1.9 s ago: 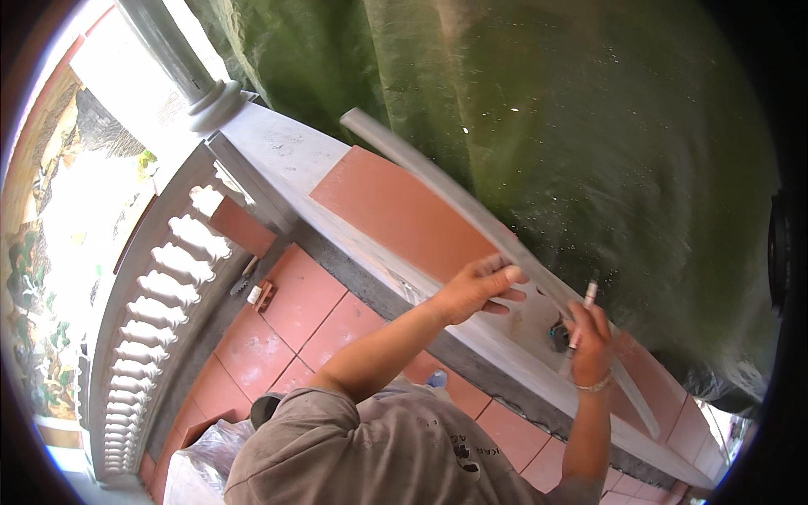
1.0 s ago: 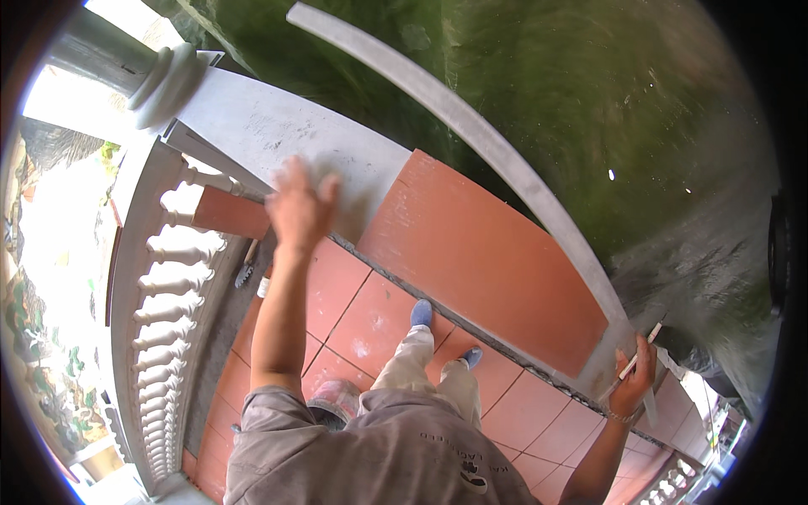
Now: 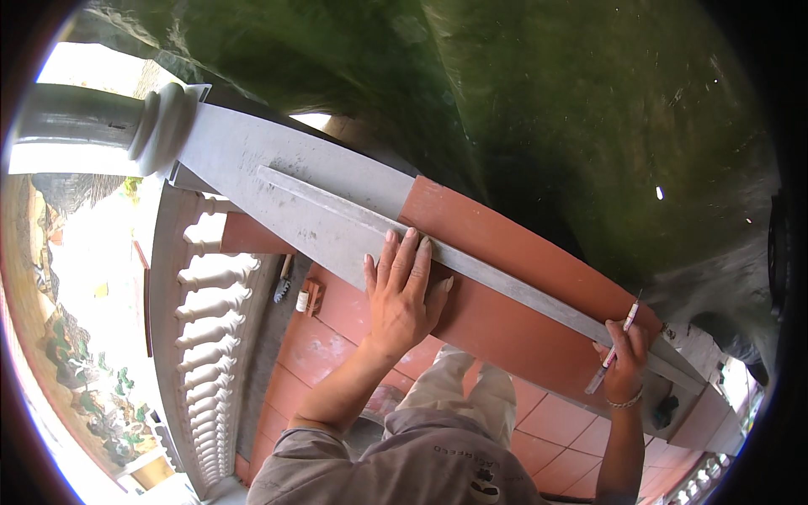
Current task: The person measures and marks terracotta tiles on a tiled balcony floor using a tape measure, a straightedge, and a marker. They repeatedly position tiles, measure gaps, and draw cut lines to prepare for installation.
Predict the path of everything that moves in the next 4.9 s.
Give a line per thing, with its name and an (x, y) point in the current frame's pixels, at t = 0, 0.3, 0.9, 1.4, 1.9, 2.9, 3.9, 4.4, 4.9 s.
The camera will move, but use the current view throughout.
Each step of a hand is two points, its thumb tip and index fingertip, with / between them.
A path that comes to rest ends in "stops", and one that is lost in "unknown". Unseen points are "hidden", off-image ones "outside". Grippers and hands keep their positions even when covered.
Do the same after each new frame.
long aluminium straightedge: (508, 287) (506, 284) (532, 301) (555, 316) (557, 317) (555, 313) (520, 304) stops
white marker pen: (614, 347) (612, 348) (620, 359) (649, 375) (648, 376) (650, 371) (661, 367) stops
left hand: (442, 284)/(426, 241) (441, 283)/(423, 239) (425, 274)/(409, 235) (415, 267)/(400, 230) (414, 266)/(399, 228) (425, 269)/(412, 231) (444, 312)/(453, 263) (444, 313)/(452, 264) (450, 316)/(452, 266)
right hand: (598, 348)/(610, 323) (598, 349)/(611, 323) (600, 362)/(620, 340) (636, 377)/(654, 357) (637, 376)/(652, 357) (639, 375)/(653, 356) (644, 385)/(657, 359) (643, 384)/(656, 361) (649, 383)/(663, 359)

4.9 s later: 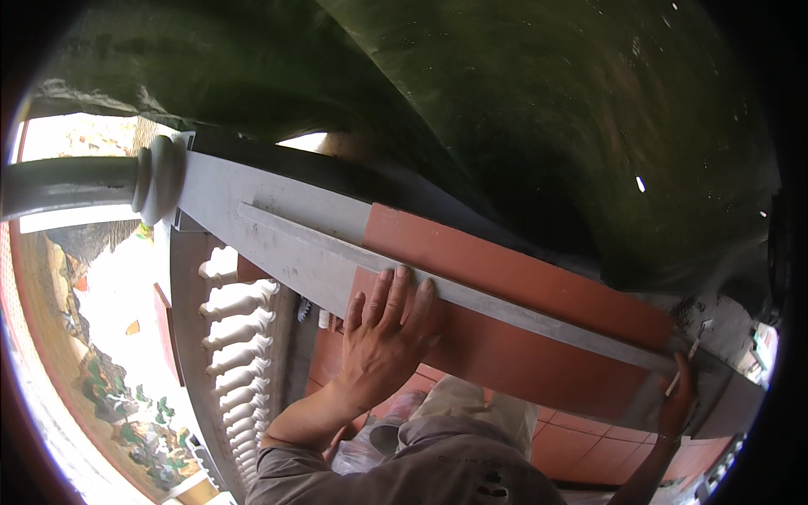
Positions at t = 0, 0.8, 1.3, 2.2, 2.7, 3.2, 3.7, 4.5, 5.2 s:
long aluminium straightedge: (511, 314) (379, 262) (379, 263) (417, 276) (388, 264) (497, 307) (516, 317) (532, 325) (484, 301)
white marker pen: (683, 366) (411, 241) (413, 245) (477, 261) (424, 236) (575, 300) (645, 339) (693, 365) (430, 230)
left hand: (431, 337)/(425, 288) (446, 331)/(433, 286) (449, 330)/(433, 288) (450, 329)/(433, 283) (451, 330)/(433, 284) (444, 327)/(428, 279) (428, 314)/(420, 274) (405, 298)/(406, 272) (436, 303)/(426, 275)
right hand: (666, 382)/(680, 355) (375, 243)/(382, 237) (384, 249)/(390, 245) (437, 260)/(441, 256) (389, 247)/(401, 243) (531, 297)/(543, 297) (611, 330)/(623, 334) (670, 358)/(677, 359) (400, 240)/(407, 238)

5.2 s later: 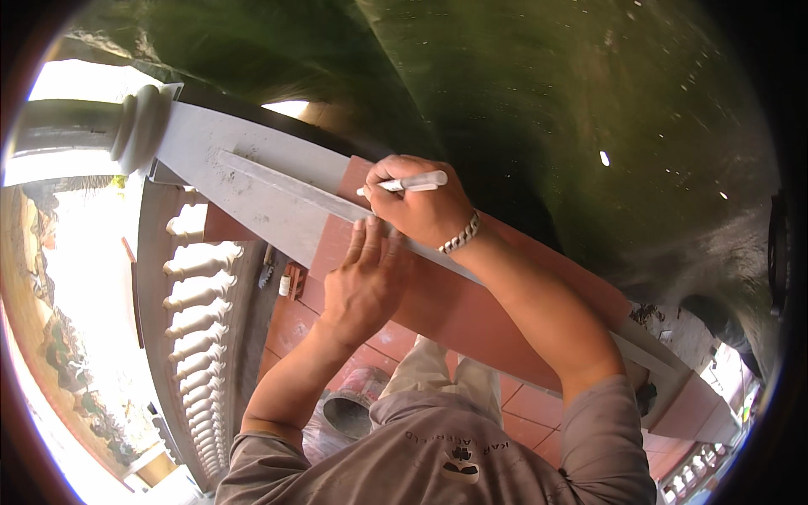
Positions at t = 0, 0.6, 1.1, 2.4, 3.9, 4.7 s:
long aluminium straightedge: (448, 261) (484, 275) (485, 273) (457, 238) (512, 227) (550, 261)
white marker pen: (404, 183) (475, 223) (619, 315) (369, 172) (678, 404) hidden
left hand: (401, 259)/(395, 231) (403, 257)/(396, 228) (384, 260)/(387, 225) (408, 258)/(395, 218) (373, 218)/(370, 185) (589, 198)/(591, 160)
right hand: (375, 189)/(381, 189) (446, 227)/(448, 226) (599, 315)/(596, 313) (355, 186)/(348, 181) (661, 411)/(658, 405) unknown

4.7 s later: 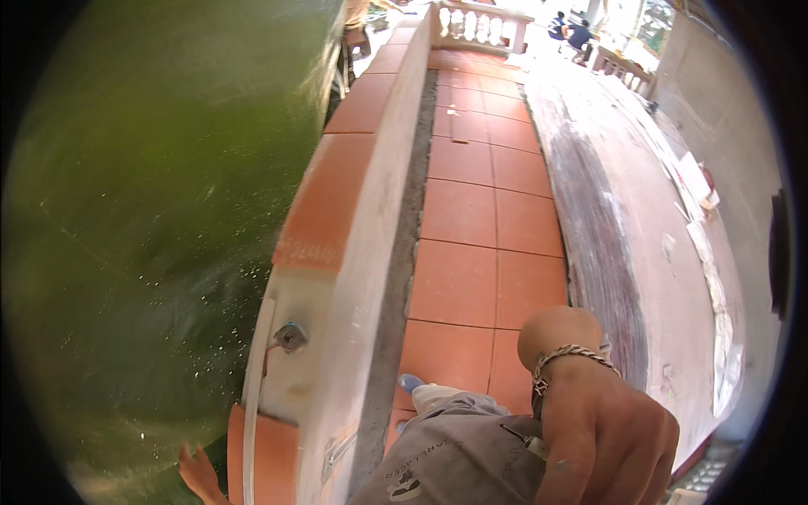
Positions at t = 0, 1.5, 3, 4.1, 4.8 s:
white marker pen: (535, 446) (559, 211) (523, 135) (536, 177) (555, 223)
narrow cut terracotta tile strip: hidden (385, 44) (379, 53) (453, 118) (459, 166)
left hand: (199, 451)/(187, 448) (386, 69)/(388, 83) (376, 70)/(375, 73) (453, 125)/(452, 129) (464, 179)/(463, 183)
right hand: outside/(616, 488) (551, 214)/(553, 221) (518, 136)/(522, 140) (531, 177)/(536, 183) (550, 223)/(553, 227)

